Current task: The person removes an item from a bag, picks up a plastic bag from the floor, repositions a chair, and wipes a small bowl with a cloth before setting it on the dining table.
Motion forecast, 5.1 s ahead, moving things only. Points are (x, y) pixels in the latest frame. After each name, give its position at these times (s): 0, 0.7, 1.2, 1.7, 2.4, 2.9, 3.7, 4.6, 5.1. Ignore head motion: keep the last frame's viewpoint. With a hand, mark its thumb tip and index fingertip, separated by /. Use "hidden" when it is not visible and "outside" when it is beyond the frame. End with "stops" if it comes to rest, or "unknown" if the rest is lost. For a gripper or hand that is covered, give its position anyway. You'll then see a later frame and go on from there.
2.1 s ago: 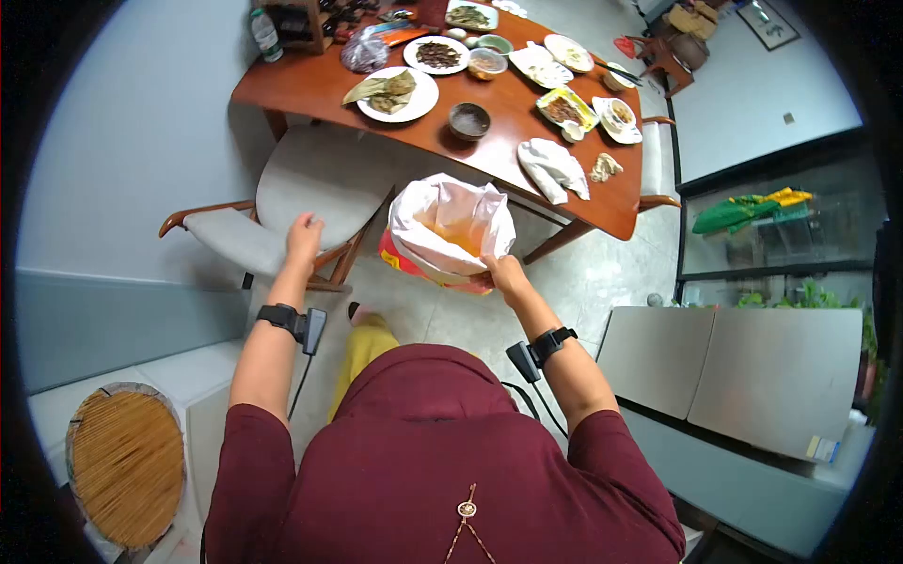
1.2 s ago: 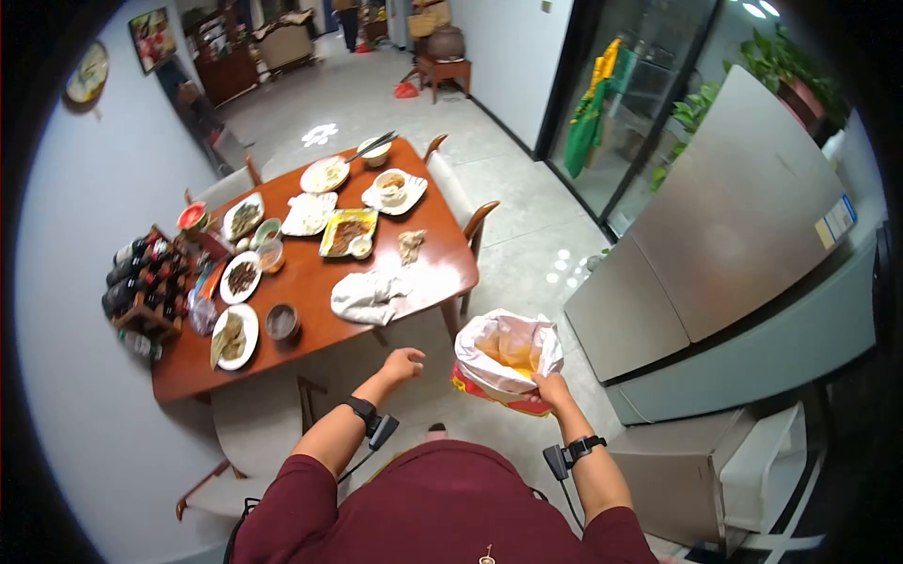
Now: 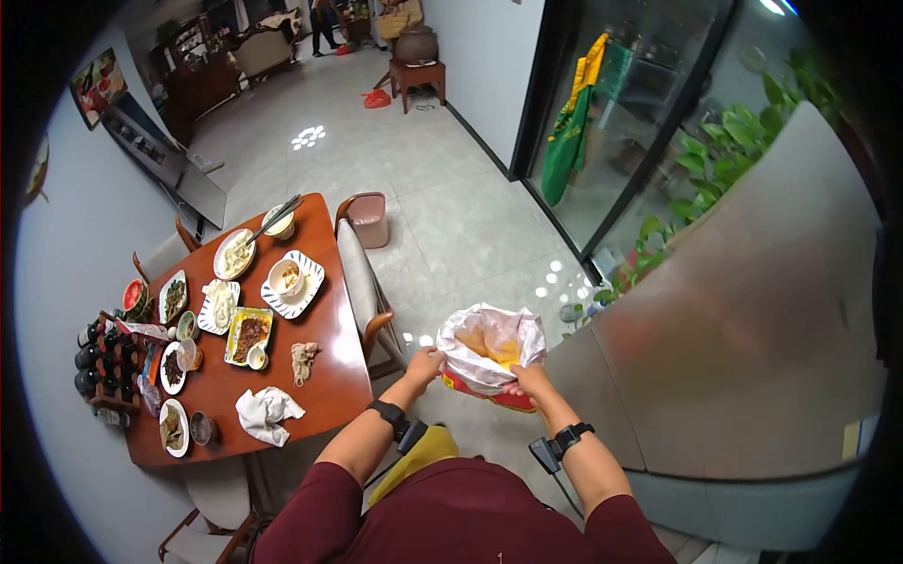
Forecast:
open red and yellow sack with white lining: (490, 354) (472, 239) (452, 206) (437, 164) (405, 114) (370, 100) (340, 86) (350, 66) (361, 55)
left hand: (444, 353)/(439, 351) (431, 238)/(425, 239) (427, 188)/(418, 199) (411, 139)/(415, 151) (384, 92)/(384, 97) (350, 83)/(351, 88) (321, 70)/(321, 75) (333, 52)/(334, 56) (346, 38)/(346, 43)
right hand: (511, 366)/(509, 379) (490, 221)/(490, 233) (469, 182)/(472, 193) (447, 131)/(453, 138) (414, 88)/(418, 94) (373, 73)/(377, 78) (344, 66)/(347, 69) (350, 49)/(351, 52) (362, 43)/(361, 45)

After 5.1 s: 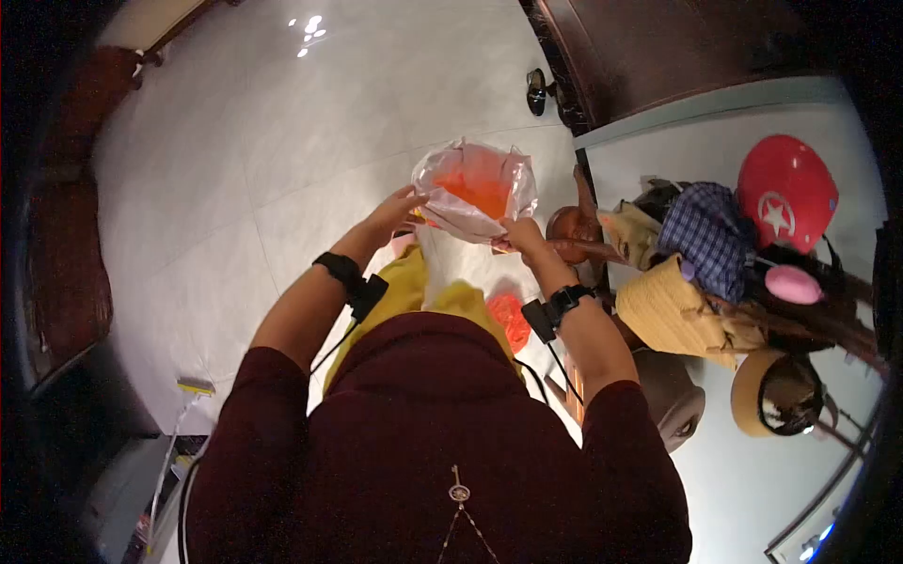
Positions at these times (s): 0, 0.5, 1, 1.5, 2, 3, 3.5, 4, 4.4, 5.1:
open red and yellow sack with white lining: (473, 193) (497, 117) (510, 80) (522, 84) stops
knotted red plastic bag: (508, 319) (508, 319) (508, 319) (508, 319) (508, 319) (508, 319) (508, 319) (508, 319) (508, 319) (475, 392)
left hand: (428, 194)/(425, 189) (472, 83)/(465, 89) (463, 86)/(458, 94) (421, 72)/(415, 82) (412, 29)/(410, 36) (427, 206)/(432, 202) (480, 339)/(480, 332) (469, 401)/(468, 391) (445, 396)/(443, 384) (450, 408)/(448, 397)
right hand: (500, 221)/(496, 234) (523, 105)/(515, 117) (518, 71)/(511, 76) (511, 90)/(505, 93) (472, 151)/(467, 152) (287, 406)/(292, 399) (341, 455)/(343, 448) (421, 454)/(421, 448) (454, 417)/(455, 419) (478, 432)/(476, 426)

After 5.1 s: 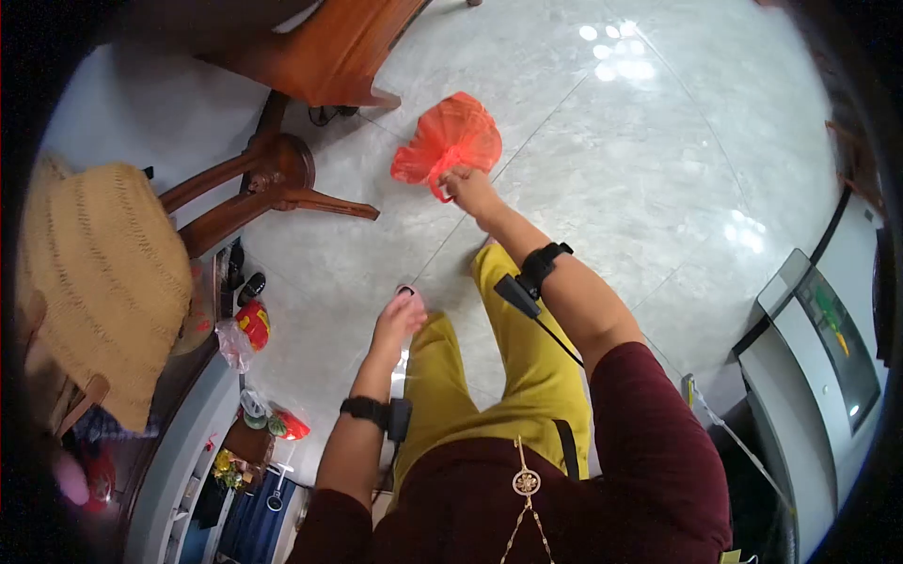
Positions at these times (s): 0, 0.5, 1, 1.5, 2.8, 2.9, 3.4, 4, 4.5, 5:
knotted red plastic bag: (450, 142) (544, 257) (724, 56) hidden hidden hidden hidden hidden hidden hidden
left hand: (410, 303)/(410, 295) (571, 254)/(571, 239) unknown
right hand: (445, 175)/(442, 182) (745, 377)/(692, 390) unknown

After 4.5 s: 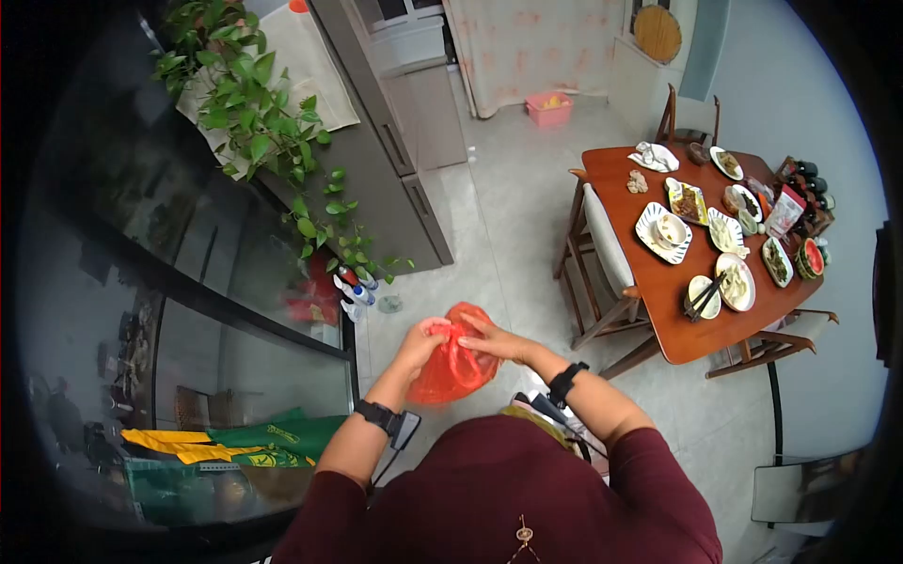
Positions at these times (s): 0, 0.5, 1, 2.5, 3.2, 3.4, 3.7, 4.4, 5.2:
knotted red plastic bag: (454, 358) (453, 258) (482, 170) (480, 87) (486, 72) (482, 64) (477, 51) (433, 49) (420, 57)
large white plastic tub: (408, 45) (408, 45) (408, 45) (408, 45) (409, 46) (410, 42) (419, 29) (427, 13) (480, 30)
left hand: (445, 340)/(451, 328) (442, 212)/(447, 204) (479, 129)/(482, 126) (434, 45)/(433, 51) (425, 32)/(421, 39) (428, 32)/(426, 37) (434, 20)/(434, 26) outside/(438, 1) (473, 19)/(474, 22)
right hand: (462, 340)/(464, 316) (457, 227)/(454, 220) (485, 141)/(487, 141) (483, 61)/(483, 61) (489, 46)/(486, 45) (487, 39)/(483, 37) (480, 27)/(478, 26) (440, 19)/(438, 20) (499, 64)/(500, 68)

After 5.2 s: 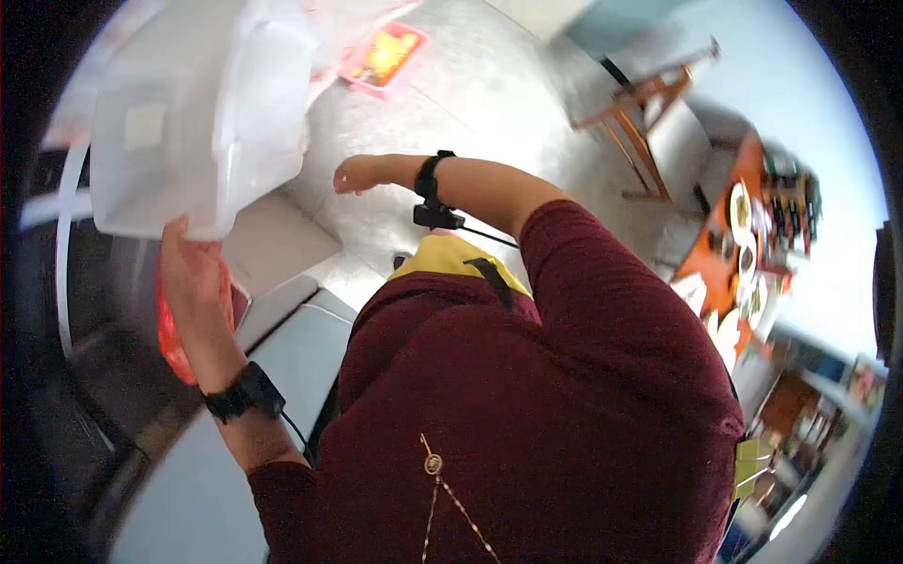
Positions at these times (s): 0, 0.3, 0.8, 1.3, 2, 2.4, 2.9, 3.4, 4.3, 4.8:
large white plastic tub: (202, 120) (302, 75) (367, 80) (407, 38) (524, 20) (571, 36) (592, 43) (592, 34) (590, 47) (586, 50)
left hand: (185, 217)/(187, 197) (264, 164)/(265, 150) (350, 127)/(342, 126) (389, 76)/(377, 72) (432, 25)/(423, 34) (495, 15)/(482, 24) (531, 11)/(520, 18) (549, 5)/(538, 10) (549, 18)/(539, 25) (524, 26)/(513, 35)
right hand: (339, 194)/(342, 191) (396, 138)/(395, 141) (464, 65)/(453, 86) (459, 69)/(461, 78) (553, 49)/(551, 55) (590, 60)/(588, 66) (602, 66)/(600, 72) (604, 65)/(601, 71) (598, 70)/(593, 75) (592, 68)/(590, 73)

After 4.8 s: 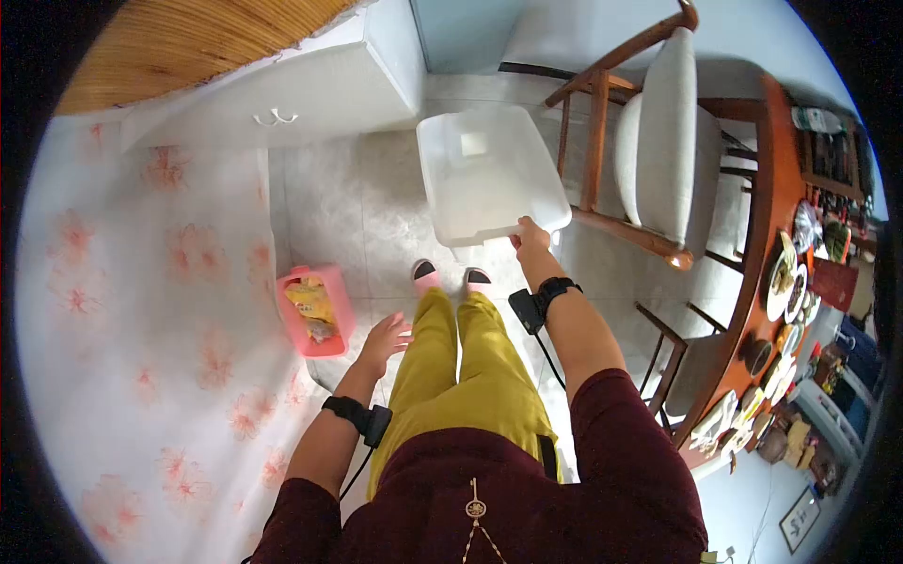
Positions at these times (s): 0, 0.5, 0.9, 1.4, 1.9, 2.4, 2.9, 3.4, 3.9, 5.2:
large white plastic tub: (491, 175) (485, 137) (476, 129) (478, 121) stops
pink plastic bin with yellow packets: (313, 310) (313, 310) (313, 310) (313, 310) (313, 310) (313, 309) (313, 307) (346, 270) (361, 265) (361, 265)
left hand: (402, 319)/(401, 316) (400, 308)/(399, 307) (394, 297)/(395, 299) (389, 295)/(391, 298) (375, 299)/(375, 299) (340, 305)/(332, 303) (333, 295)/(330, 297) (376, 250)/(375, 251) (377, 333)/(374, 335) (265, 429)/(268, 423)
right hand: (520, 217)/(522, 223) (505, 176)/(513, 185) (490, 166)/(491, 170) (485, 158)/(483, 162) (482, 173)/(484, 176) (425, 239)/(427, 234) (406, 245)/(409, 242) (414, 251)/(418, 248) (415, 275)/(418, 270) (421, 295)/(416, 276)

